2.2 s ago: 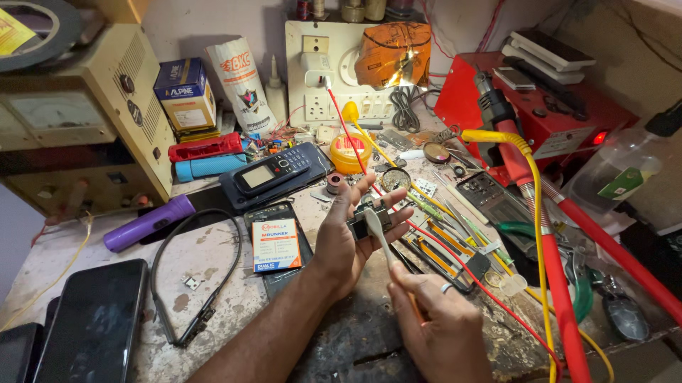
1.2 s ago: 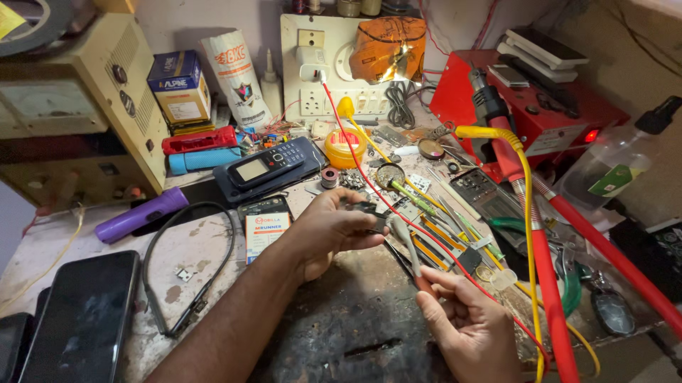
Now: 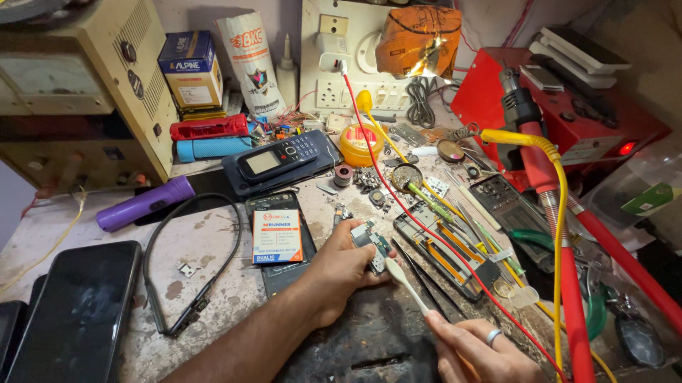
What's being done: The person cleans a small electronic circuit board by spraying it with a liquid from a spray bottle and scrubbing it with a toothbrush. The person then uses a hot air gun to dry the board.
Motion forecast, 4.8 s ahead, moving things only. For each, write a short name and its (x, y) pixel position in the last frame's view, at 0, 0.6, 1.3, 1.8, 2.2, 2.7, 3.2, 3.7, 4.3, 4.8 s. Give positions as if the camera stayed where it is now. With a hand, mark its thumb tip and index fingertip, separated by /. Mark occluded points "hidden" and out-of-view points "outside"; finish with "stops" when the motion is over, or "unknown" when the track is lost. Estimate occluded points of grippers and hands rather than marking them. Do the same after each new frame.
white and orange toothbrush: (428, 314) (434, 317) (439, 318) (404, 259) (420, 275) (416, 287) (405, 281) (409, 272) (423, 295) (413, 291)
left hand: (378, 248)/(375, 225) (378, 254)/(379, 230) (383, 255)/(384, 231) (383, 258)/(388, 236) (384, 256)/(389, 232) (383, 255)/(388, 231) (382, 254)/(389, 231) (382, 257)/(387, 230) (378, 249)/(378, 226) (377, 250)/(374, 234)
right hand: (445, 348)/(438, 316) (447, 342)/(437, 316) (451, 342)/(438, 317) (414, 289)/(408, 261) (430, 309)/(424, 278) (426, 318)/(417, 285) (414, 309)/(406, 275) (417, 307)/(410, 269) (436, 334)/(426, 297) (418, 327)/(414, 289)

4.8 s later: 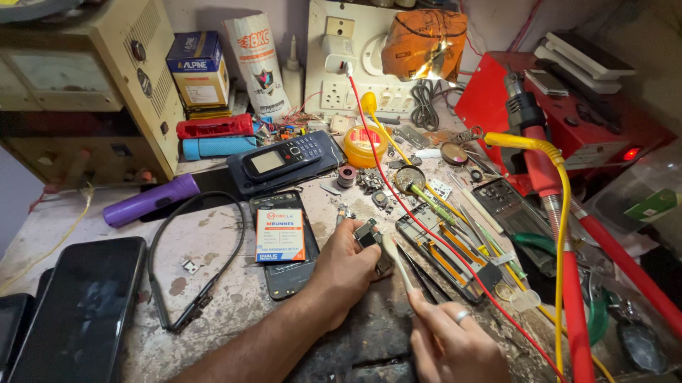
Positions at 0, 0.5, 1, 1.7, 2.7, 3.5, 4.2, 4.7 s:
small circuit board: (373, 245) (372, 245) (383, 255) (392, 243) (381, 246) (389, 247) stops
white and orange toothbrush: (411, 290) (409, 286) (418, 279) (442, 270) (420, 279) (424, 278) (420, 278) (434, 270)
left hand: (376, 250)/(374, 234) (376, 247)/(375, 231) (392, 254)/(394, 236) (399, 256)/(413, 253) (405, 257)/(411, 249) (387, 249)/(404, 240) (387, 253)/(404, 246) (391, 258)/(400, 249)
right hand: (417, 326)/(412, 288) (408, 319)/(409, 283) (422, 311)/(417, 273) (439, 297)/(438, 266) (428, 308)/(423, 273) (430, 312)/(426, 280) (430, 309)/(426, 280) (437, 301)/(434, 272)

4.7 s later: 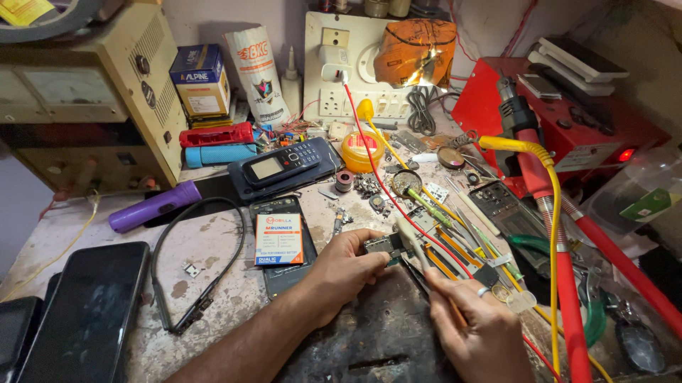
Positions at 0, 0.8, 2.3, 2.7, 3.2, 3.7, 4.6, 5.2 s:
small circuit board: (387, 248) (389, 251) (374, 222) (357, 223) (354, 223) (347, 220) (344, 236) (356, 258)
white and orange toothbrush: (429, 271) (422, 279) (391, 301) (380, 301) (396, 298) (417, 291) (366, 302) (408, 257)
left hand: (387, 260)/(396, 251) (389, 252)/(400, 247) (355, 221)/(375, 209) (351, 223)/(355, 204) (353, 225)/(350, 199) (362, 222)/(358, 214) (287, 187)/(369, 198) (298, 190)/(377, 223)
right hand: (433, 302)/(429, 273) (429, 310)/(427, 281) (395, 321)/(394, 292) (384, 317)/(383, 287) (402, 324)/(399, 292) (425, 329)/(430, 297) (375, 316)/(368, 289) (407, 288)/(419, 252)

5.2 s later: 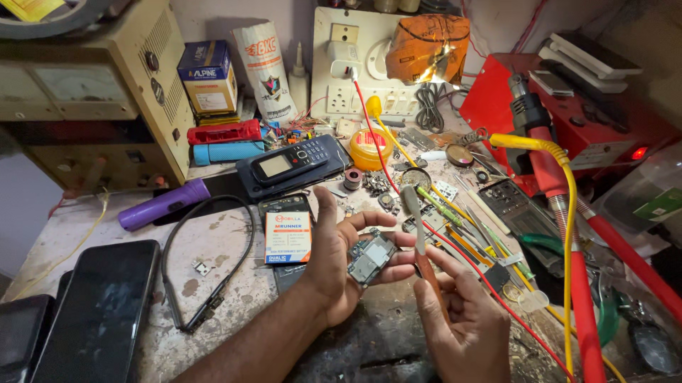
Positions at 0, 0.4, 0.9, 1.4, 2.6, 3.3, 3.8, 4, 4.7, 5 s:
small circuit board: (371, 257) (381, 269) (403, 280) (418, 287) (417, 289) (402, 272) (377, 254) (372, 254) (369, 244) (370, 253)
white and orange toothbrush: (423, 257) (432, 247) (435, 242) (450, 242) (449, 242) (443, 251) (399, 288) (405, 279) (375, 311) (388, 300)
left hand: (314, 189)/(392, 223) (340, 196)/(401, 226) (398, 224)/(405, 254) (407, 267)/(406, 277) (374, 233)/(373, 253) (351, 214)/(426, 239) (311, 198)/(400, 215) (304, 195)/(401, 215) (288, 192)/(381, 195) (303, 195)/(383, 198)
right hand: (422, 288)/(433, 252) (422, 271)/(436, 238) (423, 260)/(435, 232) (434, 260)/(451, 233) (434, 263)/(452, 237) (435, 262)/(448, 236) (401, 312)/(400, 284) (406, 313)/(402, 283) (393, 320)/(387, 295) (400, 310)/(396, 280)

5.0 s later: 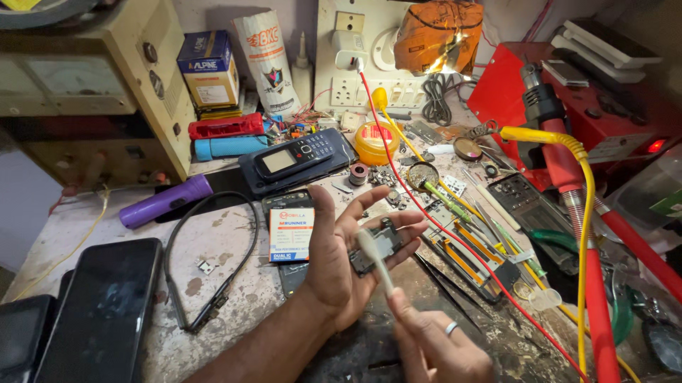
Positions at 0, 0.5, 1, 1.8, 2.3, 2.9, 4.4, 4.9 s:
small circuit board: (375, 247) (371, 237) (362, 227) (354, 231) (357, 238) (368, 245) stops
white and orange toothbrush: (393, 295) (377, 311) (385, 314) (383, 303) (410, 300) (402, 277) (409, 268) (399, 276)
left hand: (306, 187)/(388, 190) (299, 185)/(385, 187) (299, 179)/(361, 180) (293, 187)/(337, 188) (285, 181)/(350, 187) (296, 186)/(374, 191) (303, 186)/(366, 185) (308, 186)/(363, 186)
right hand: (406, 304)/(401, 274) (383, 342)/(383, 311) (406, 327)/(405, 300) (394, 324)/(391, 293) (415, 334)/(412, 307) (402, 312)/(401, 279) (403, 306)/(403, 269) (404, 307)/(399, 271)

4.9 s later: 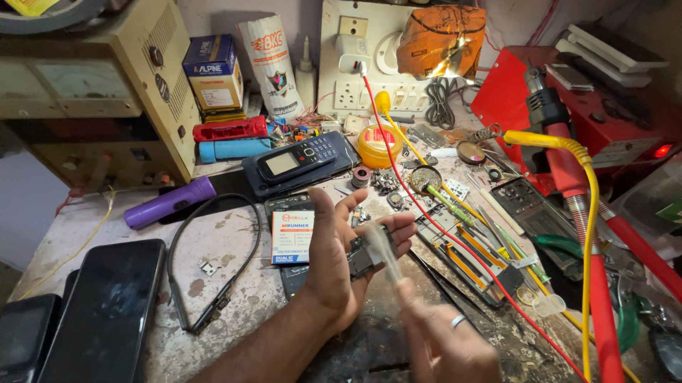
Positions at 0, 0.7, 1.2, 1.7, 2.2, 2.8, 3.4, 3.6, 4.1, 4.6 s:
small circuit board: (369, 252) (358, 242) (358, 242) (358, 241) (355, 238) (355, 236) (362, 244) (378, 243) (388, 245) (401, 253)
white and orange toothbrush: (401, 283) (417, 291) (416, 287) (407, 296) (391, 303) (380, 316) (429, 273) (482, 251) (497, 244) (510, 265)
left hand: (309, 193)/(365, 192) (291, 184)/(355, 189) (296, 185)/(352, 189) (293, 186)/(354, 194) (284, 180)/(356, 190) (285, 181)/(350, 187) (343, 187)/(355, 200) (375, 234)/(353, 206) (397, 239)/(387, 215) (403, 253)/(400, 227)
right hand: (406, 314)/(401, 278) (423, 322)/(421, 288) (425, 318)/(420, 283) (418, 326)/(413, 293) (399, 336)/(393, 305) (402, 333)/(395, 308) (428, 305)/(434, 267) (482, 284)/(486, 250) (497, 258)/(500, 228) (426, 276)/(439, 240)

